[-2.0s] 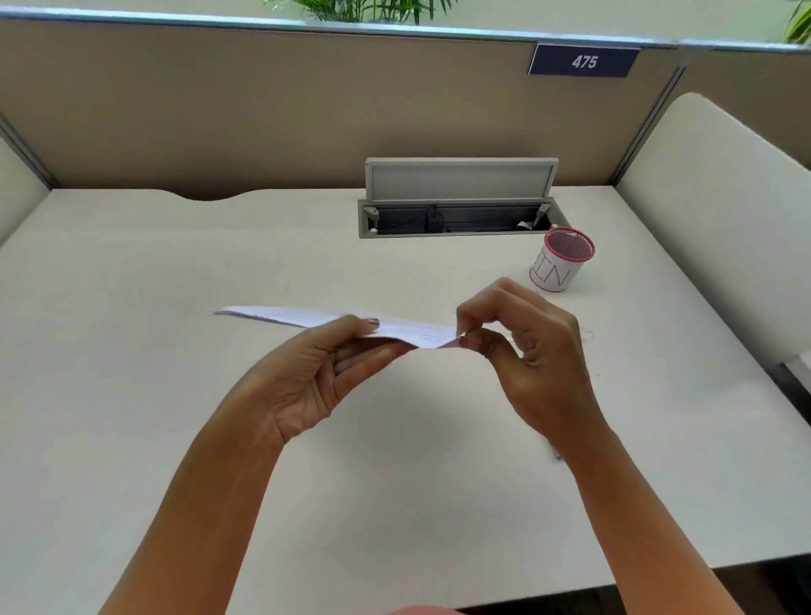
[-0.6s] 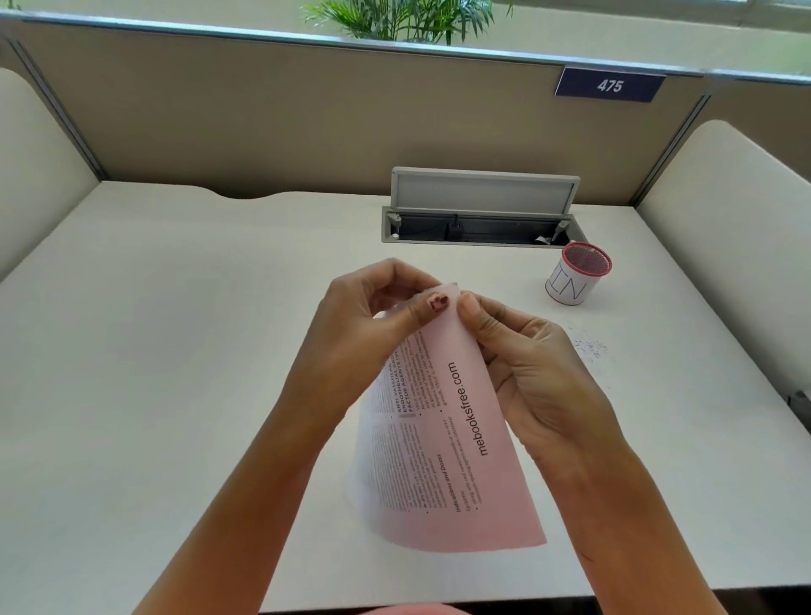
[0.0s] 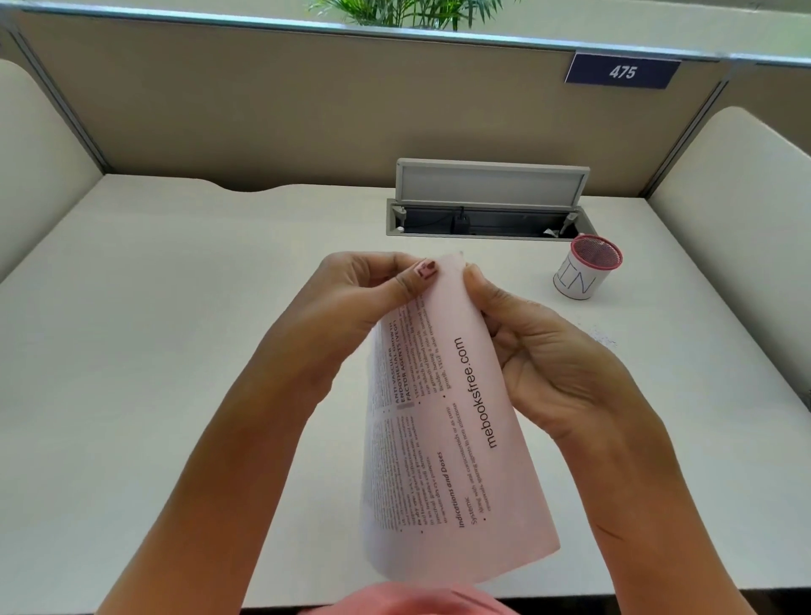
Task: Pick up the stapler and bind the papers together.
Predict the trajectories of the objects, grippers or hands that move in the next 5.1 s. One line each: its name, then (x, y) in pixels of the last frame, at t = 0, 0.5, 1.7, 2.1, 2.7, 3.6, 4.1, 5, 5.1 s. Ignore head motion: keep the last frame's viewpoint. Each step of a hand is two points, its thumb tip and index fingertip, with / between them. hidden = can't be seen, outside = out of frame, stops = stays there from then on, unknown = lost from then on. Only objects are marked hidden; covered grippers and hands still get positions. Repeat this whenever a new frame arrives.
stack of printed papers: (437, 425) (432, 364) (409, 310) (399, 343) (420, 325) (360, 285) (360, 287) (356, 283) (351, 281)
grey stapler with orange tips: (569, 398) (569, 398) (569, 398) (569, 398) (569, 398) (569, 398) (564, 410) (499, 336) (490, 330)
left hand: (438, 268)/(447, 295) (434, 251)/(444, 268) (445, 255)/(446, 255) (432, 262)/(424, 260) (420, 252)/(390, 260) (409, 284)/(406, 284) (401, 285)/(401, 284) (397, 279)/(397, 279) (393, 275)/(391, 273)
right hand: (467, 276)/(423, 285) (449, 256)/(446, 262) (472, 265)/(483, 253) (480, 251)/(486, 265) (470, 258)/(473, 255) (483, 303)/(475, 298) (546, 406)/(579, 393) (506, 351)/(492, 351) (500, 353)/(472, 343)

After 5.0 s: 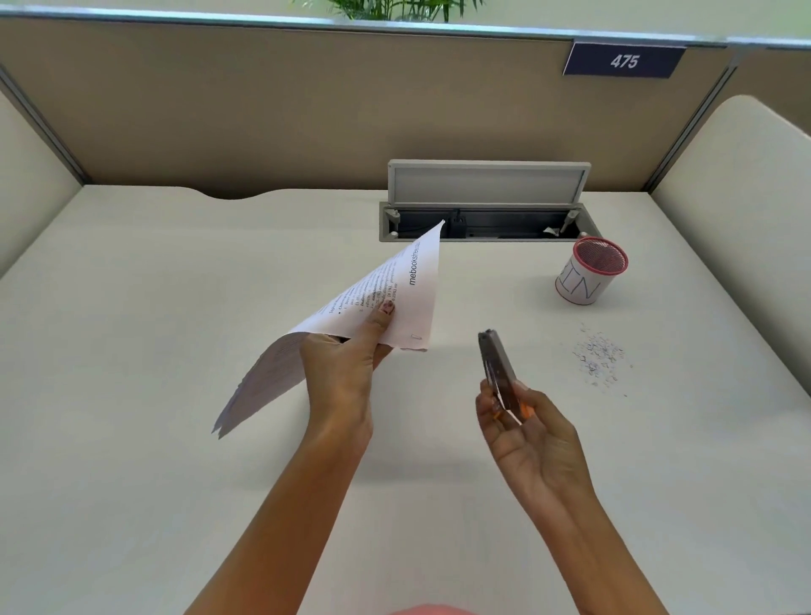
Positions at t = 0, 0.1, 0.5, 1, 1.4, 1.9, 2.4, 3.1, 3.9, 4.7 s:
stack of printed papers: (342, 313) (336, 312) (328, 304) (323, 296) (322, 315) (343, 317) (346, 333) (371, 338) (375, 333) (364, 334)
grey stapler with orange tips: (501, 374) (490, 371) (435, 361) (424, 346) (426, 361) (429, 358) (444, 370) (466, 384) (478, 378) (540, 416)
left hand: (387, 307)/(386, 307) (383, 303)/(380, 301) (375, 288)/(368, 286) (363, 283)/(342, 269) (371, 293)/(347, 288) (385, 303)/(372, 295) (409, 321)/(408, 330) (434, 335)/(431, 336) (436, 334)/(434, 362) (405, 339)/(405, 339)
right hand: (509, 385)/(492, 379) (502, 392)/(471, 372) (447, 372)/(429, 358) (440, 358)/(416, 343) (440, 372)/(417, 358) (438, 371)/(416, 359) (442, 386)/(447, 366) (466, 396)/(450, 390) (478, 390)/(476, 377) (538, 430)/(553, 410)

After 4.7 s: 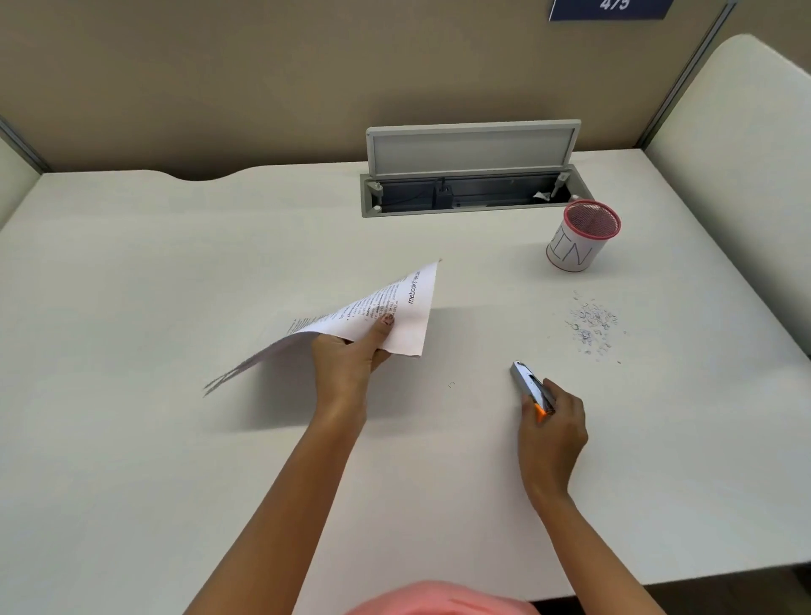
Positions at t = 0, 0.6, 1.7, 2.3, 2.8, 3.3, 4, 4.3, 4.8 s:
stack of printed papers: (345, 318) (376, 307) (403, 354) (366, 264) (358, 289) (360, 305) (314, 264) (306, 275) (268, 262)
grey stapler with orange tips: (532, 389) (511, 372) (516, 297) (509, 264) (466, 311) (474, 317) (458, 355) (469, 319) (481, 298)
left hand: (389, 321)/(389, 320) (402, 335)/(406, 322) (349, 411)/(359, 371) (313, 312)/(312, 300) (310, 321)/(310, 316) (316, 340)/(321, 346) (327, 332)/(322, 330) (340, 336)/(321, 311) (353, 324)/(297, 288)
right hand: (531, 403)/(546, 382) (517, 374)/(496, 377) (465, 315)/(459, 311) (443, 273)/(477, 287) (418, 309)/(444, 324) (430, 311)/(445, 321) (406, 366)/(425, 364) (415, 336)/(437, 338) (488, 278)/(461, 298)

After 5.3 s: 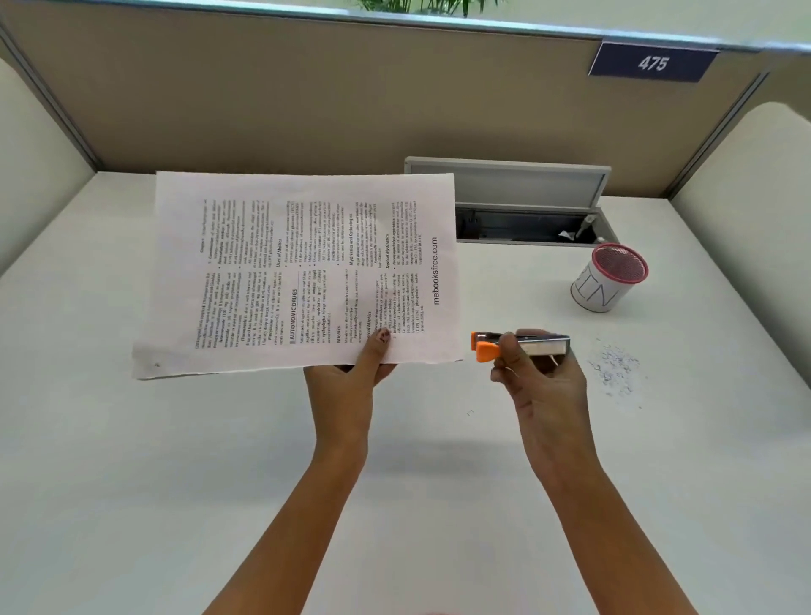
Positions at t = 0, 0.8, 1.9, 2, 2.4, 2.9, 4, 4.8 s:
stack of printed papers: (304, 269) (274, 261) (271, 244) (269, 240) (270, 237) (264, 242) (256, 243) (295, 255)
grey stapler with orange tips: (521, 345) (472, 391) (466, 382) (468, 380) (472, 377) (474, 374) (516, 365) (578, 438)
left hand: (383, 332)/(330, 293) (372, 323)/(308, 288) (385, 320)/(308, 285) (387, 321)/(312, 286) (396, 321)/(323, 285) (396, 322)/(309, 287) (386, 316)/(301, 283) (400, 322)/(327, 285)
right hand: (511, 338)/(517, 334) (483, 372)/(451, 376) (464, 349)/(437, 357) (469, 355)/(441, 348) (472, 354)/(455, 337) (477, 354)/(461, 334) (519, 342)/(509, 324) (565, 429)/(585, 429)

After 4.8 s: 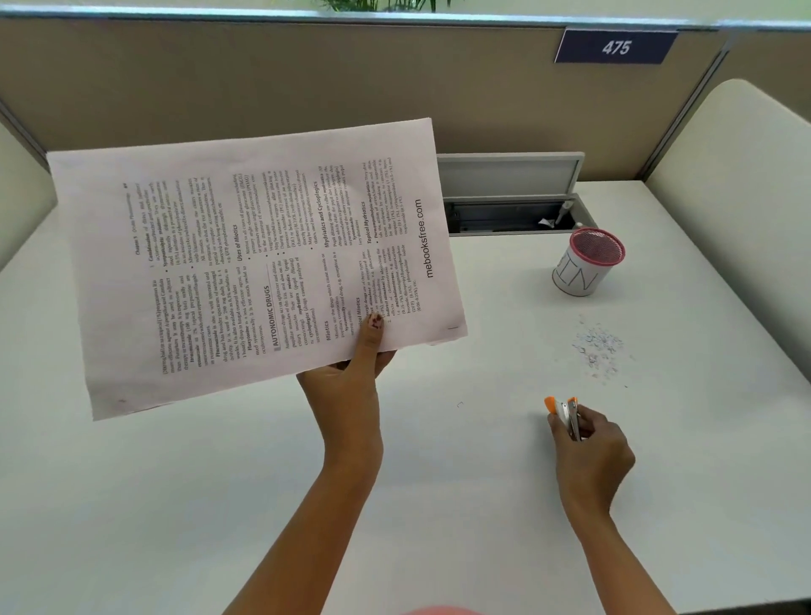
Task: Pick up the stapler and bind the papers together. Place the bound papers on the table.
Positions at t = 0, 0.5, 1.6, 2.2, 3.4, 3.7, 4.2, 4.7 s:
stack of printed papers: (266, 260) (271, 258) (395, 339) (394, 354) (388, 352) (392, 358) (376, 347) (365, 322)
left hand: (377, 319)/(302, 288) (379, 321)/(308, 290) (362, 296)/(350, 262) (400, 258)/(398, 256) (406, 263)/(396, 258) (387, 258)/(395, 251) (417, 281)/(413, 251) (338, 275)/(344, 264)
right hand: (553, 413)/(572, 411) (548, 421)/(576, 406) (449, 278)/(443, 275) (424, 263)/(411, 254) (422, 243)/(413, 222) (430, 256)/(420, 229) (435, 264)/(430, 252) (461, 262)/(462, 258)

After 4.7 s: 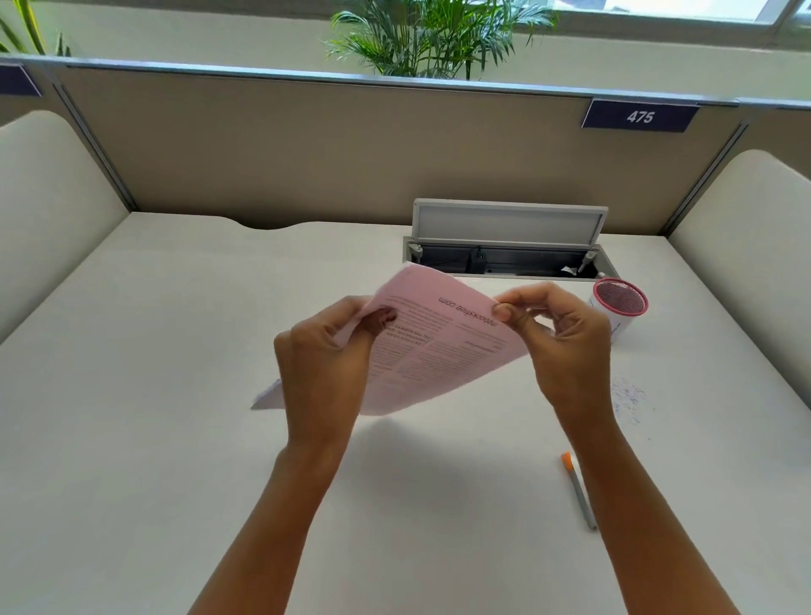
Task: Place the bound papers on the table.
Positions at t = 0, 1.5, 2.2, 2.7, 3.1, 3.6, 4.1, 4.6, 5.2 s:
stack of printed papers: (405, 349) (405, 308) (416, 307) (407, 316) (382, 295) (367, 268) (361, 274) (359, 264) (357, 264)
left hand: (385, 305)/(391, 295) (423, 338)/(364, 291) (373, 307)/(385, 292) (342, 305)/(347, 300) (335, 311)/(332, 309) (329, 270)/(324, 269) (317, 271)/(308, 265) (351, 295)/(342, 277) (343, 312)/(337, 294)
right hand: (496, 301)/(499, 297) (464, 340)/(466, 333) (437, 337)/(455, 306) (458, 336)/(458, 337) (439, 304)/(437, 296) (417, 272)/(415, 261) (398, 283)/(406, 264) (375, 291)/(389, 274) (402, 301)/(403, 282)

